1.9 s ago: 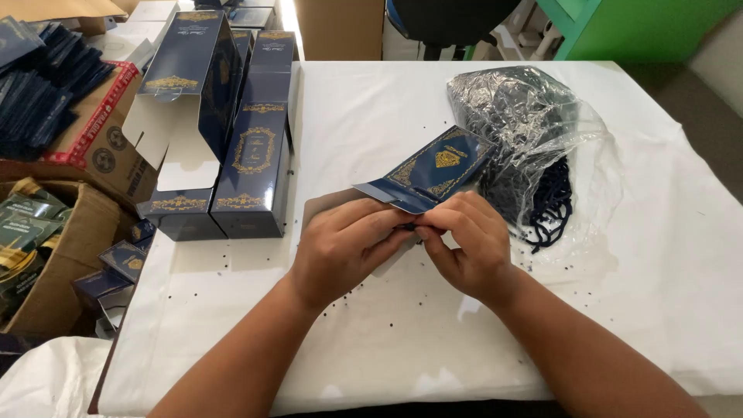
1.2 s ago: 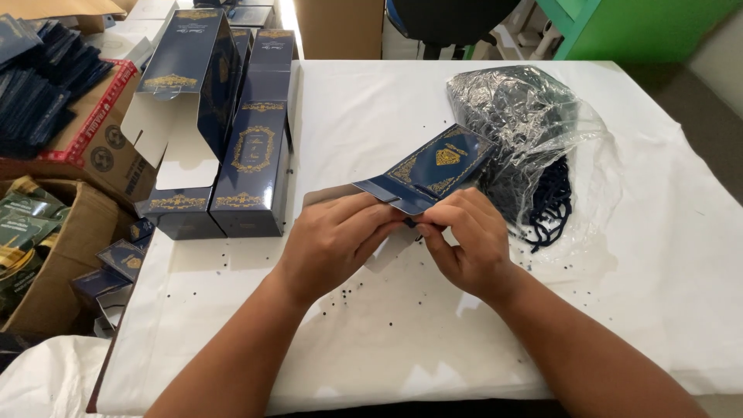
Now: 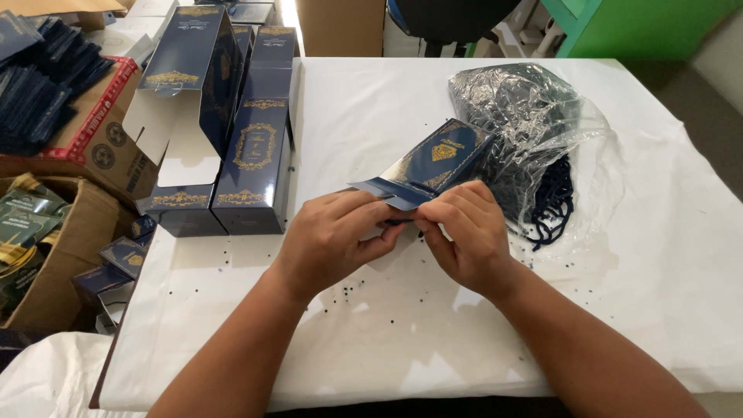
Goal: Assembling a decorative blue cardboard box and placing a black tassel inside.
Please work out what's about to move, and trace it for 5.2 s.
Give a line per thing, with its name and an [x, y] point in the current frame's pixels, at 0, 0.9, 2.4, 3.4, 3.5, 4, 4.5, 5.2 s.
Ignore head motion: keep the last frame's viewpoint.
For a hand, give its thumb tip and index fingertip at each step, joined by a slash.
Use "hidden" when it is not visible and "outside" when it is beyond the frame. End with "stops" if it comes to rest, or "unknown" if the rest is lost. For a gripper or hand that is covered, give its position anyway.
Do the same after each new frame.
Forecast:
navy cardboard box with gold ornament: [420, 174] [424, 173] [427, 174] [391, 91] [409, 97] [429, 107] [89, 111] outside
short black cord: [402, 222] [410, 216] [409, 218] [397, 212] [395, 240] [404, 213] [210, 243] outside
left hand: [402, 220]/[399, 214] [403, 210]/[407, 205] [399, 223]/[397, 223] [377, 197]/[346, 143] [397, 218]/[368, 150] [396, 214]/[365, 156] [153, 217]/[156, 163] outside
right hand: [415, 215]/[414, 214] [414, 218]/[419, 215] [420, 215]/[422, 216] [474, 200]/[487, 119] [483, 191]/[483, 121] [481, 235]/[454, 128] [444, 202]/[394, 204] [411, 217]/[392, 229]

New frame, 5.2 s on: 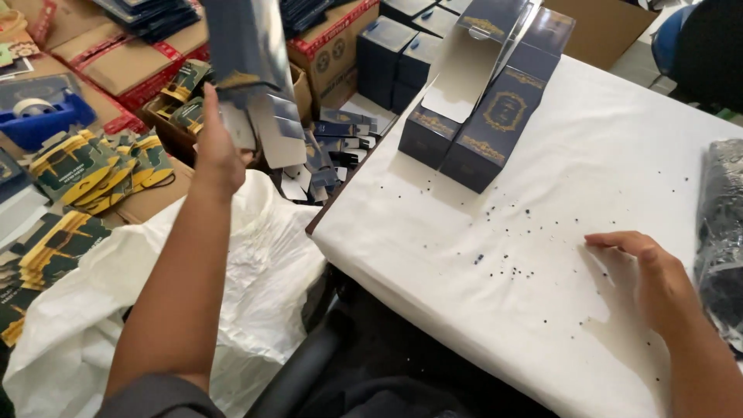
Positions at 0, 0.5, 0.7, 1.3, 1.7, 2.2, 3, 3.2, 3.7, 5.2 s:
navy cardboard box with gold ornament: [482, 41] [482, 41] [482, 41] [603, 44] [649, 189] [653, 179] [650, 174] [642, 171] [615, 173] [584, 166]
short black cord: hidden hidden hidden hidden hidden hidden hidden hidden outside [645, 191]
left hand: [206, 86]/[216, 99] [375, 88]/[368, 60] [468, 73]/[453, 15] [594, 5]/[571, 48] [608, 212]/[658, 165] [648, 273]/[613, 248] [696, 263]/[631, 215] [646, 256]/[626, 209] [612, 224]/[616, 187] [584, 227]/[568, 201]
right hand: [652, 242]/[591, 243] [641, 246]/[590, 246] [645, 243]/[598, 244] [672, 240]/[618, 237] [716, 234]/[694, 203] outside outside outside outside [615, 215]/[621, 188]

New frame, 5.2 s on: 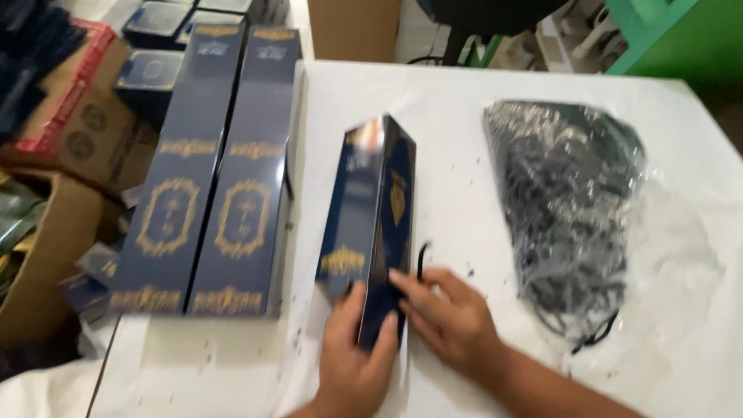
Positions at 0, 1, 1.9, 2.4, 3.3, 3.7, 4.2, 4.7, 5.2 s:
navy cardboard box with gold ornament: [371, 221] [381, 218] [372, 214] [382, 213] [395, 215] [399, 215] [388, 215] stops
short black cord: [421, 261] [428, 280] [426, 275] [437, 277] [436, 291] [438, 289] [411, 276] stops
left hand: [390, 321]/[367, 285] [394, 309]/[392, 281] [386, 292]/[375, 268] [392, 305]/[400, 291] [398, 311]/[402, 300] [407, 316]/[408, 318] [378, 313]/[402, 281] [393, 302]/[402, 290] [394, 301]/[402, 287]
right hand: [407, 304]/[396, 275] [407, 304]/[404, 283] [426, 280]/[426, 272] [425, 270]/[425, 271] [420, 281]/[416, 279] [419, 278]/[417, 278] [417, 279]/[417, 281] stops

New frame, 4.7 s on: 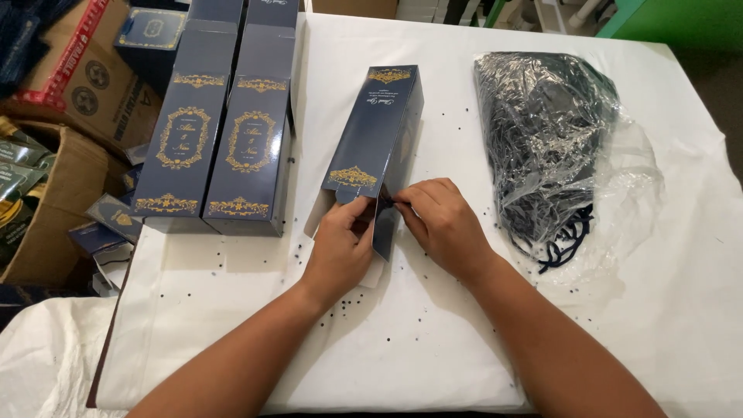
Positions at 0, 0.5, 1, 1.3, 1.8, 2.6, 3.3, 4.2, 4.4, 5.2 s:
short black cord: [395, 202] [394, 203] [392, 203] [389, 206] [407, 218] [406, 218] [391, 208] stops
left hand: [380, 215]/[388, 209] [381, 215]/[388, 206] [376, 218]/[382, 211] [372, 216]/[378, 216] [376, 215]/[377, 212] [374, 220]/[377, 218] [369, 218]/[372, 229] [381, 224]/[373, 222] stops
right hand: [397, 204]/[396, 201] [399, 203]/[397, 202] [394, 208]/[397, 209] [392, 210]/[396, 214] stops

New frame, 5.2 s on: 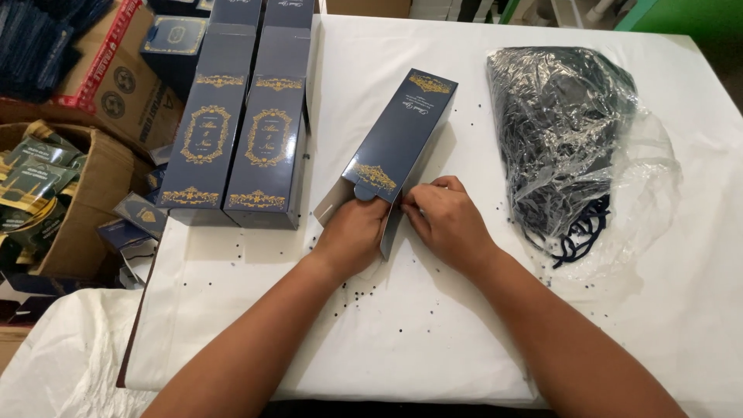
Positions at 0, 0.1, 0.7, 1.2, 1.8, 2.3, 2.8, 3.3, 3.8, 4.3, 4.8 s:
short black cord: [403, 203] [403, 204] [402, 206] [402, 204] [402, 211] [403, 217] [405, 205] hidden hidden hidden [424, 205]
left hand: [392, 212]/[389, 218] [393, 212]/[386, 218] [392, 207]/[383, 220] [393, 213]/[384, 221] [375, 220]/[384, 215] [391, 215]/[383, 215] [395, 210]/[388, 209] [395, 219]/[388, 219] [395, 214]/[389, 210] [397, 210]/[392, 207] [392, 207]/[391, 208]

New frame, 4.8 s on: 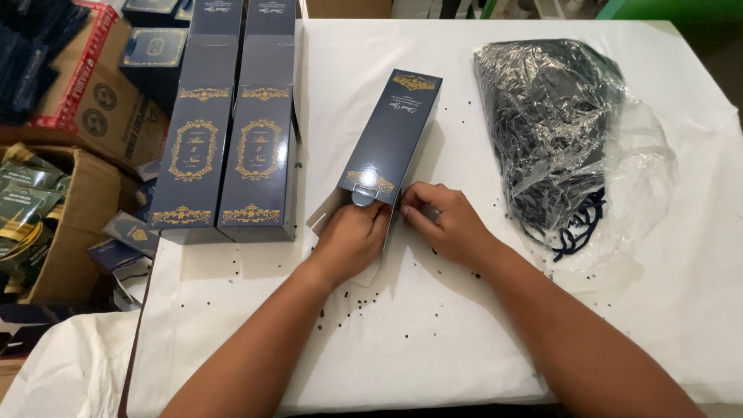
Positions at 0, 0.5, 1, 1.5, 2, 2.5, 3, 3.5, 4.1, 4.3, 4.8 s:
short black cord: [420, 209] [406, 213] [414, 211] [422, 209] [409, 207] [408, 207] hidden hidden hidden hidden hidden
left hand: [388, 213]/[387, 214] [395, 217]/[383, 230] [401, 211]/[390, 224] [395, 212]/[386, 224] [395, 211]/[390, 222] [392, 211]/[385, 222] [391, 217]/[391, 217] [388, 218]/[381, 225] [396, 211]/[383, 220] [393, 209]/[385, 221] [385, 234]/[375, 245]
right hand: [402, 208]/[403, 214] [405, 207]/[407, 214] [409, 202]/[377, 177] [408, 211]/[409, 211] [405, 209]/[411, 214] [407, 211]/[411, 213] [401, 210]/[410, 216] [395, 217]/[407, 221] [410, 211]/[371, 188] [412, 212]/[375, 188] [409, 214]/[377, 189]

